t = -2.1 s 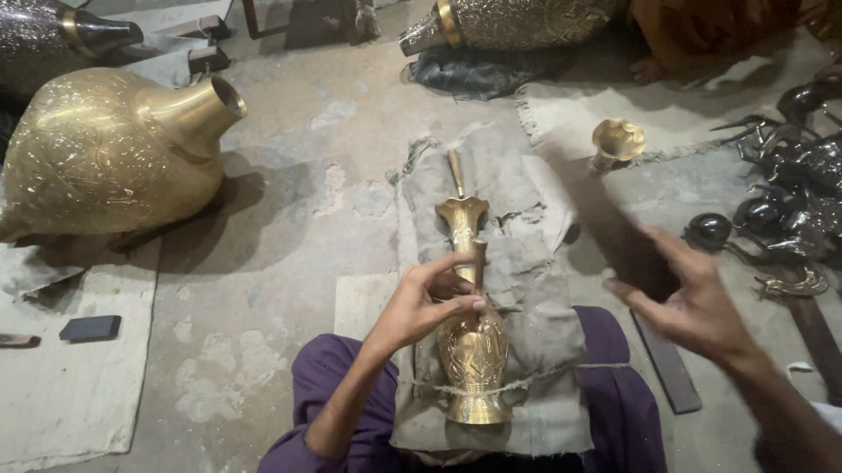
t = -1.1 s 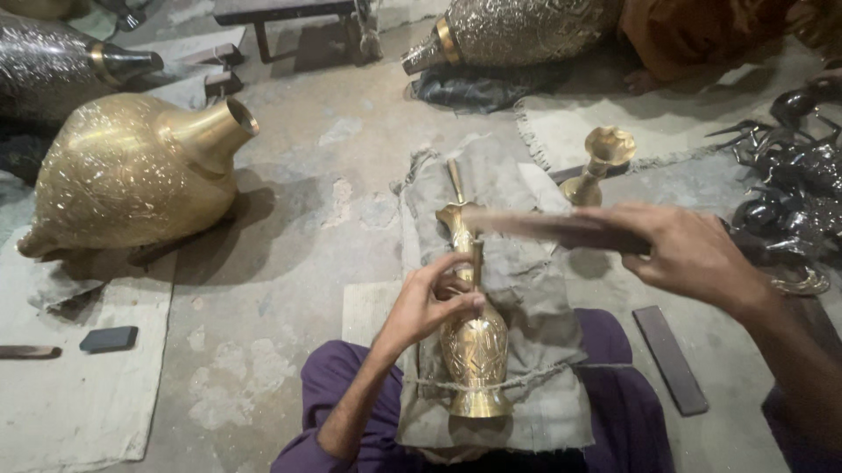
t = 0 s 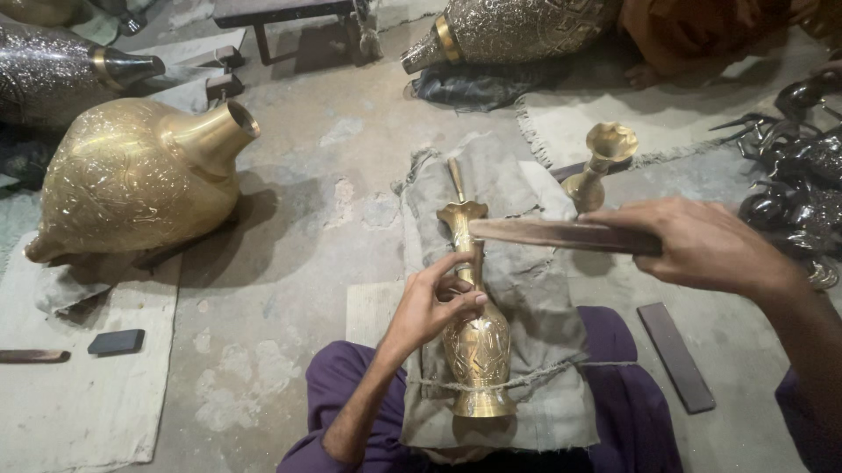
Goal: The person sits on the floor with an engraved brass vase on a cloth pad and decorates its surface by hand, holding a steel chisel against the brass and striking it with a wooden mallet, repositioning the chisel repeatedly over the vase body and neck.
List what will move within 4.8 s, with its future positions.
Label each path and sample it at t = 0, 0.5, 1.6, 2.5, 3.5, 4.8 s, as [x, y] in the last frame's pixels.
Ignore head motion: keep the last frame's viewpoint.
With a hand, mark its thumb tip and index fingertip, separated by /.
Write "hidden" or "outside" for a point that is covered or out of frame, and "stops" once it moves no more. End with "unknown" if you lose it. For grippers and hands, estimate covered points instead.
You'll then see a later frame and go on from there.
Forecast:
flat wooden mallet stick: [579, 236] [579, 233] [587, 211] [580, 218] [590, 243] [651, 355]
small steel chisel: [478, 268] [477, 266] [479, 265] [480, 263] [404, 282] [446, 396]
left hand: [481, 297]/[474, 257] [483, 297]/[474, 256] [482, 294]/[474, 253] [483, 295]/[474, 253] [428, 271]/[410, 239] [439, 400]/[447, 368]
right hand: [632, 252]/[596, 221] [639, 252]/[603, 217] [628, 242]/[588, 206] [637, 238]/[595, 203] [651, 268]/[603, 225] [609, 277]/[573, 294]

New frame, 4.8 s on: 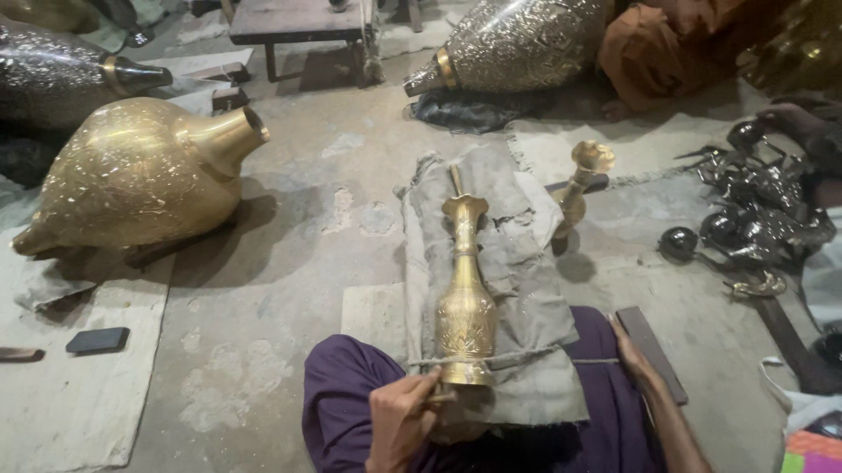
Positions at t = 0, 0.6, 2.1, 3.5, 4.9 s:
flat wooden mallet stick: [629, 355] hidden [619, 369] [623, 386] [558, 243]
small steel chisel: [438, 395] [368, 412] [359, 369] [437, 261] [470, 261]
left hand: [431, 400]/[439, 368] [382, 375]/[380, 373] [356, 352]/[367, 331] [449, 283]/[431, 241] [469, 287]/[470, 247]
right hand: [590, 281]/[558, 300] [637, 246]/[608, 241] [530, 305]/[554, 291] [615, 416]/[638, 411] [598, 279]/[570, 228]

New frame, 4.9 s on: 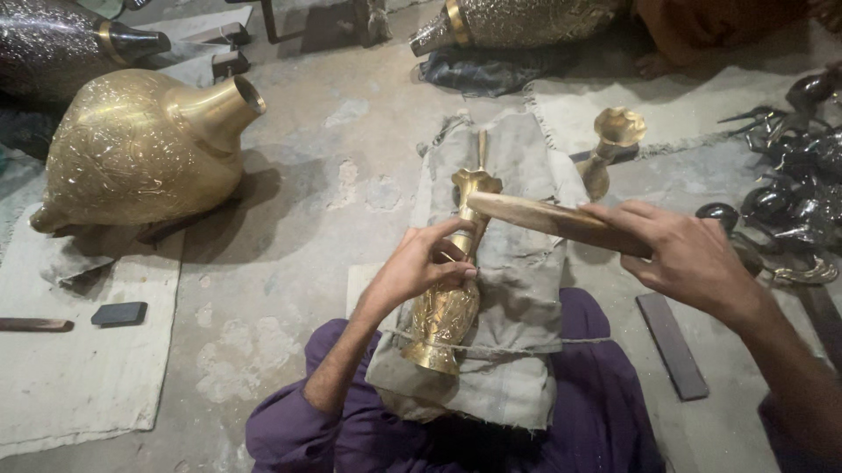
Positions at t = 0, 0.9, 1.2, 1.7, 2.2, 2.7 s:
flat wooden mallet stick: [572, 225] [589, 201] [575, 210] [569, 205] [565, 202] [561, 205]
left hand: [473, 271]/[476, 227] [475, 266]/[476, 226] [474, 263]/[473, 223] [475, 263]/[469, 220] [472, 261]/[465, 222] [470, 262]/[460, 221]
right hand: [616, 263]/[587, 206] [627, 247]/[590, 195] [629, 243]/[595, 190] [633, 232]/[590, 183] [627, 225]/[583, 178] [627, 227]/[583, 180]

